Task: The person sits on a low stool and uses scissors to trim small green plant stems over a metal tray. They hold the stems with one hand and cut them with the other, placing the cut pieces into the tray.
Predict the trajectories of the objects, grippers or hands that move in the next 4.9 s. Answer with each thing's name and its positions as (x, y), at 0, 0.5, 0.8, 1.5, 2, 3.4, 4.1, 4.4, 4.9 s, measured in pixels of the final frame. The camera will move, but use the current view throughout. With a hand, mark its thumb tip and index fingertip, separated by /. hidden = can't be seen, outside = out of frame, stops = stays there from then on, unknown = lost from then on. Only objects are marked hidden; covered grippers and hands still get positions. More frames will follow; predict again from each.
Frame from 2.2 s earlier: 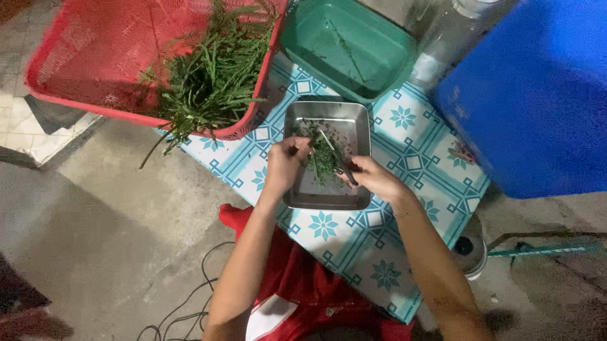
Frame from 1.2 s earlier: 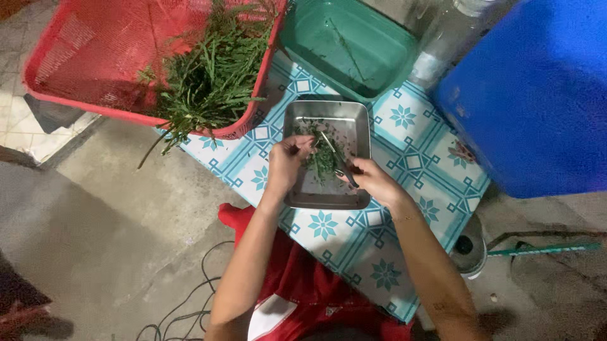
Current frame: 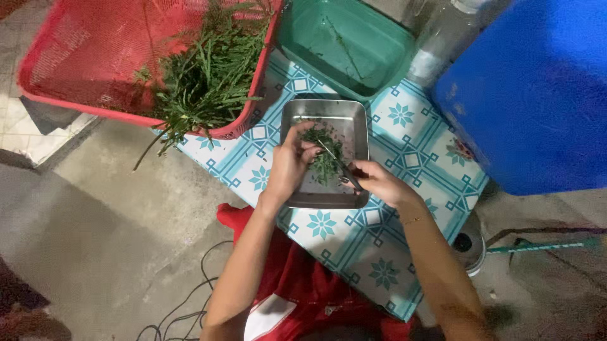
black-handled scissors: (341, 167) (350, 164) (350, 188) (341, 206) (346, 181) (348, 168) (340, 166) stops
short green sprig: (317, 148) (311, 152) (306, 169) (301, 170) (301, 147) (305, 148) stops
left hand: (318, 149)/(310, 125) (312, 153)/(311, 136) (305, 163)/(304, 160) (292, 167)/(283, 155) (288, 142)/(278, 133) (293, 141)/(285, 133) (298, 141)/(290, 134) stops
right hand: (349, 181)/(344, 179) (351, 175)/(347, 177) (349, 192)/(344, 196) (335, 211)/(333, 219) (340, 186)/(335, 190) (340, 173)/(340, 175) (336, 176)/(335, 178) stops

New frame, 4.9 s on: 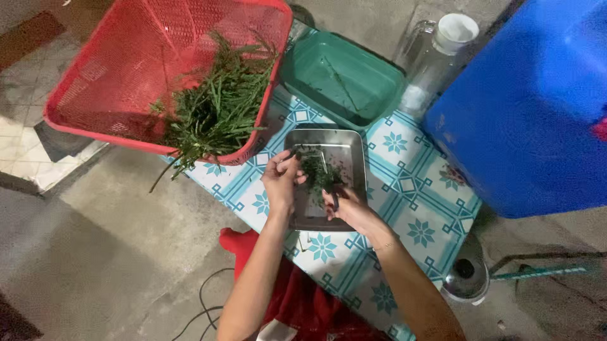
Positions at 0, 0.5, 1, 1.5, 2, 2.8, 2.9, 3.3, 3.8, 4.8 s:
black-handled scissors: (330, 186) (326, 187) (321, 186) (323, 183) (322, 181) (326, 187) (319, 185) (324, 180) (384, 79) (320, 138)
left hand: (295, 160)/(289, 154) (298, 162)/(292, 154) (299, 162)/(293, 156) (299, 166)/(301, 161) (300, 163)/(302, 161) (300, 159)/(302, 154) (299, 150)/(300, 147) (293, 135)/(295, 133) (311, 160)/(310, 149) (307, 170)/(307, 159)
right hand: (324, 192)/(326, 197) (322, 194)/(322, 197) (318, 197)/(317, 195) (320, 196)/(320, 198) (322, 195)/(318, 192) (323, 193)/(320, 195) (318, 199)/(311, 196) (318, 193)/(315, 193) (378, 85)/(372, 89) (329, 142)/(327, 132)

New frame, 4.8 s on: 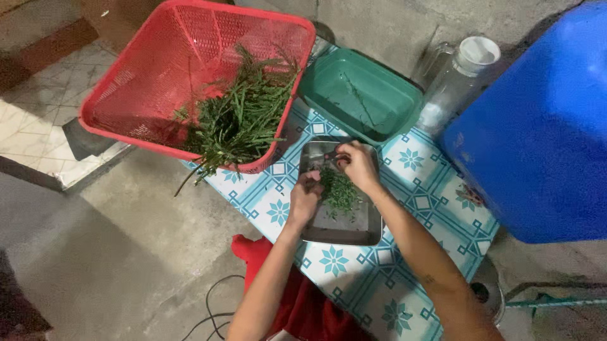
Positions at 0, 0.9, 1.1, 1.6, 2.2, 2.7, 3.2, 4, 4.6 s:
black-handled scissors: (332, 157) (312, 151) (311, 154) (319, 151) (338, 207) (342, 210) (357, 207) (362, 205) (372, 213)
long leafy green stem: hidden hidden hidden (258, 124) (327, 127) (297, 150) (320, 184) (322, 177) (327, 189)
left hand: (318, 188)/(318, 177) (250, 151)/(248, 147) (241, 154)/(242, 154) (276, 150)/(272, 148) (317, 194)/(316, 180) (315, 191)/(313, 179) (337, 216)/(339, 207) (347, 218)/(345, 211) (330, 207)/(332, 203)
right hand: (341, 162)/(339, 152) (319, 161)/(322, 159) (310, 162)/(313, 160) (317, 155)/(312, 156) (339, 210)/(333, 203) (341, 222)/(338, 216) (353, 218)/(353, 210) (356, 210)/(356, 204) (365, 216)/(363, 212)

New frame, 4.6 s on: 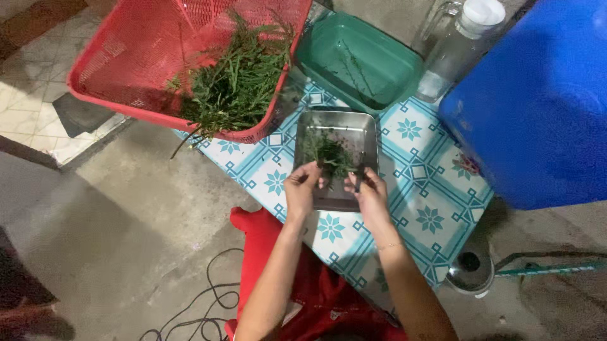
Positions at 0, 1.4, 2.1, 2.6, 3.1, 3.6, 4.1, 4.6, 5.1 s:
black-handled scissors: (360, 173) (348, 179) (338, 179) (337, 179) (338, 180) (337, 184) (342, 184) (346, 183) (340, 179)
long leafy green stem: (315, 150) (300, 112) (302, 108) (304, 104) (311, 105) (326, 107) (334, 119) (318, 110) (305, 106)
left hand: (318, 168)/(320, 164) (309, 152)/(307, 146) (312, 155)/(311, 151) (316, 157)/(314, 153) (317, 159)/(316, 155) (319, 162)/(316, 151) (317, 160)/(314, 148) (311, 156)/(315, 151) (310, 149)/(312, 143)
right hand: (353, 176)/(352, 173) (342, 181)/(343, 193) (334, 183)/(338, 193) (331, 185)/(335, 195) (333, 185)/(339, 195) (333, 189)/(339, 201) (339, 190)/(345, 200) (344, 192)/(342, 204) (337, 189)/(337, 198)

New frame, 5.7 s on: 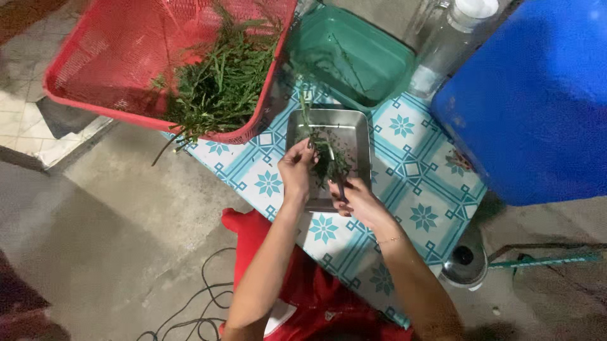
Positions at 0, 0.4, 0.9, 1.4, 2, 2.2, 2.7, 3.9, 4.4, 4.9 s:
black-handled scissors: (337, 174) (336, 176) (333, 176) (333, 175) (333, 175) (347, 176) (352, 167) (349, 148) (349, 170) (344, 168)
long leafy green stem: (303, 99) (305, 97) (315, 95) (331, 97) (339, 103) (345, 103) (330, 110) (323, 112) (291, 105) (287, 103)
left hand: (311, 147)/(312, 140) (313, 146)/(314, 140) (317, 150)/(317, 140) (316, 150)/(318, 141) (319, 152)/(321, 144) (319, 150)/(321, 144) (307, 148)/(313, 147) (315, 153)/(322, 153) (306, 140)/(310, 135) (304, 143)/(308, 136)
right hand: (332, 183)/(337, 191) (331, 186)/(338, 195) (330, 185)/(338, 195) (332, 183)/(337, 198) (332, 185)/(337, 198) (342, 179)/(342, 194) (347, 178)/(346, 182) (343, 149)/(334, 151) (345, 178)/(338, 182) (341, 176)/(339, 179)

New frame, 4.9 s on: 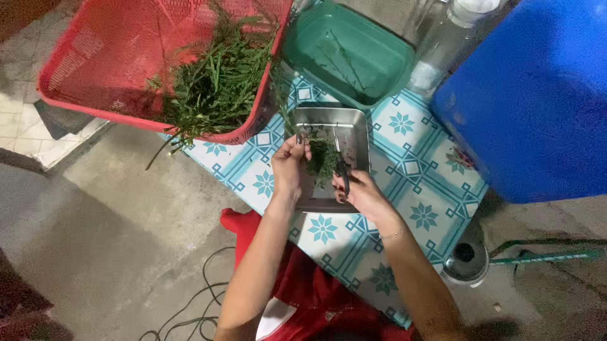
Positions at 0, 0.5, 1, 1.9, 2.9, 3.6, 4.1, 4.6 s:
black-handled scissors: (341, 169) (339, 168) (337, 168) (333, 172) (330, 177) (334, 165) (341, 169) (340, 167)
long leafy green stem: (283, 104) (283, 104) (287, 104) (296, 101) (313, 103) (319, 102) (322, 103) (349, 103)
left hand: (301, 143)/(305, 137) (302, 141)/(306, 138) (304, 143)/(307, 138) (309, 146)/(312, 141) (310, 148)/(313, 143) (311, 151)/(316, 147) (315, 151)/(319, 145) (321, 151)/(326, 150)
right hand: (339, 176)/(337, 180) (334, 177)/(334, 181) (333, 179)/(332, 183) (329, 184)/(328, 188) (326, 187)/(325, 181) (336, 180)/(344, 168) (341, 181)/(344, 178) (343, 181)/(349, 173)

